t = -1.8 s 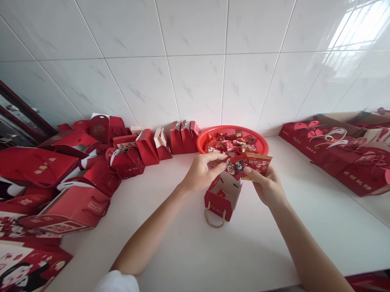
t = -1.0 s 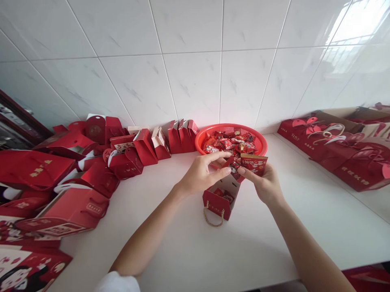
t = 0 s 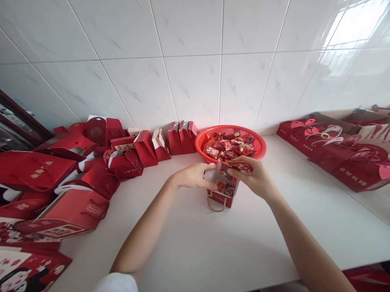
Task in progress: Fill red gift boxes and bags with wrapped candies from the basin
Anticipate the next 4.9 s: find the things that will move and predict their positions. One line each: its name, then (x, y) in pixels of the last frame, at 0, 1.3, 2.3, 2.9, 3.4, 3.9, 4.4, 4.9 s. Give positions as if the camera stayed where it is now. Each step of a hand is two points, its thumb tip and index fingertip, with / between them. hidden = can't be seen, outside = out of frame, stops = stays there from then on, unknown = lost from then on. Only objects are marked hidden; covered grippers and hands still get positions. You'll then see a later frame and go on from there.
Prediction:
bunch of red wrapped candies and packets: (234, 172) (227, 186) hidden (227, 187) (226, 188) (226, 189) (223, 186) (222, 189)
left hand: (221, 189)/(223, 174) (219, 194)/(219, 165) (221, 197)/(223, 175) (220, 197)/(223, 170) (221, 198)/(224, 172) (223, 194)/(223, 169) (210, 186)/(219, 181) (210, 182)/(212, 181)
right hand: (227, 168)/(228, 166) (228, 175)/(220, 170) (227, 192)/(231, 198) (233, 182)/(228, 190) (229, 188)/(228, 196) (239, 187)/(239, 177) (245, 179)/(243, 181) (235, 189)/(238, 187)

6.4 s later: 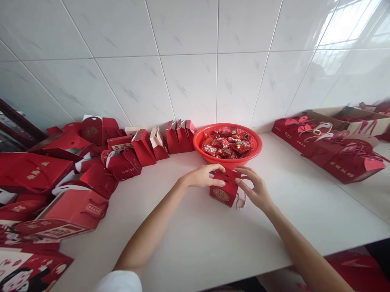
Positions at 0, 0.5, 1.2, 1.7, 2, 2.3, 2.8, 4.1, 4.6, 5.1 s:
small red gift box with rope handles: (225, 187) (230, 185) (229, 188) (232, 188) (236, 189) (245, 189) (257, 188) hidden hidden hidden
left hand: (227, 184)/(225, 175) (232, 182)/(227, 174) (227, 182)/(226, 173) (220, 168)/(220, 164) (229, 159)/(232, 149) (259, 166)/(256, 146) (260, 185)/(249, 167) (245, 213)/(240, 217) (247, 215)/(242, 218) (236, 208)/(234, 208)
right hand: (237, 177)/(233, 172) (243, 175)/(242, 174) (232, 180)/(228, 177) (239, 171)/(237, 167) (242, 159)/(240, 153) (238, 160)/(241, 155) (253, 159)/(253, 155) unknown

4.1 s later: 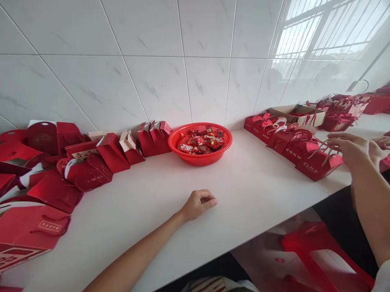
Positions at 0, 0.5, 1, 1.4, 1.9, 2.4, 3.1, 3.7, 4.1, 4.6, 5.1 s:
red paper gift bag with oval window: (113, 153) (113, 153) (113, 153) (113, 153) (113, 153) (109, 154) (189, 184) (198, 181) (199, 183) (198, 185) (201, 181)
left hand: (217, 201)/(214, 206) (219, 203)/(216, 207) (209, 198)/(208, 199) (130, 152)/(132, 153) (93, 147)/(94, 146) (104, 145)/(99, 151) (180, 158)/(178, 167) (197, 151)/(199, 149) (197, 158)/(197, 161) (197, 159)/(197, 164) (196, 143)/(197, 151)

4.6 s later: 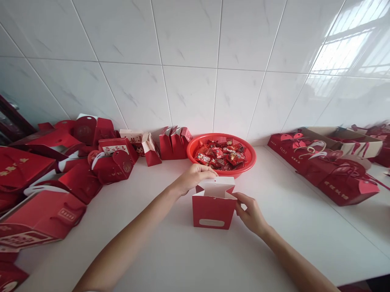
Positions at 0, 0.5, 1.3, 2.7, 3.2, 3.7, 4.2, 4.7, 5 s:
left hand: (217, 176)/(216, 181) (219, 158)/(218, 166) (207, 146)/(210, 148) (217, 149)/(223, 145) (217, 146)/(215, 151) (210, 141)/(210, 146) (209, 152)/(213, 157) (216, 168)/(217, 165) (215, 168)/(218, 169)
right hand: (233, 199)/(227, 202) (235, 195)/(230, 202) (237, 195)/(229, 196) (236, 137)/(234, 141) (237, 142)/(239, 144) stops

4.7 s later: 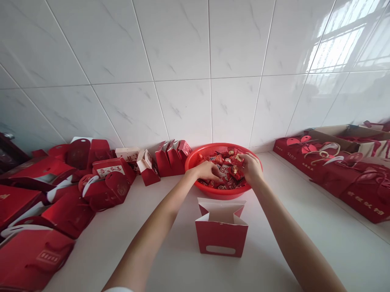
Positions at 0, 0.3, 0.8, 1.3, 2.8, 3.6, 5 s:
left hand: (219, 183)/(220, 180) (218, 184)/(222, 184) (211, 190)/(218, 189) (213, 181)/(226, 181) (218, 164)/(221, 163) (211, 158)/(213, 153) (216, 157)/(220, 153)

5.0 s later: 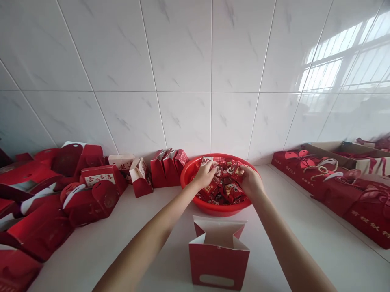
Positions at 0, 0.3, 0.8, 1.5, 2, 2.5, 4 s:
left hand: (215, 168)/(219, 165) (208, 174)/(211, 164) (217, 200)/(218, 192) (212, 198)/(215, 184) (210, 182)/(214, 173) (216, 171)/(212, 162) (215, 172)/(219, 168)
right hand: (238, 164)/(242, 167) (238, 166)/(241, 166) (245, 164)/(249, 168) (247, 165)/(250, 168) (246, 165)/(250, 170) (245, 165)/(248, 169) (240, 165)/(243, 167)

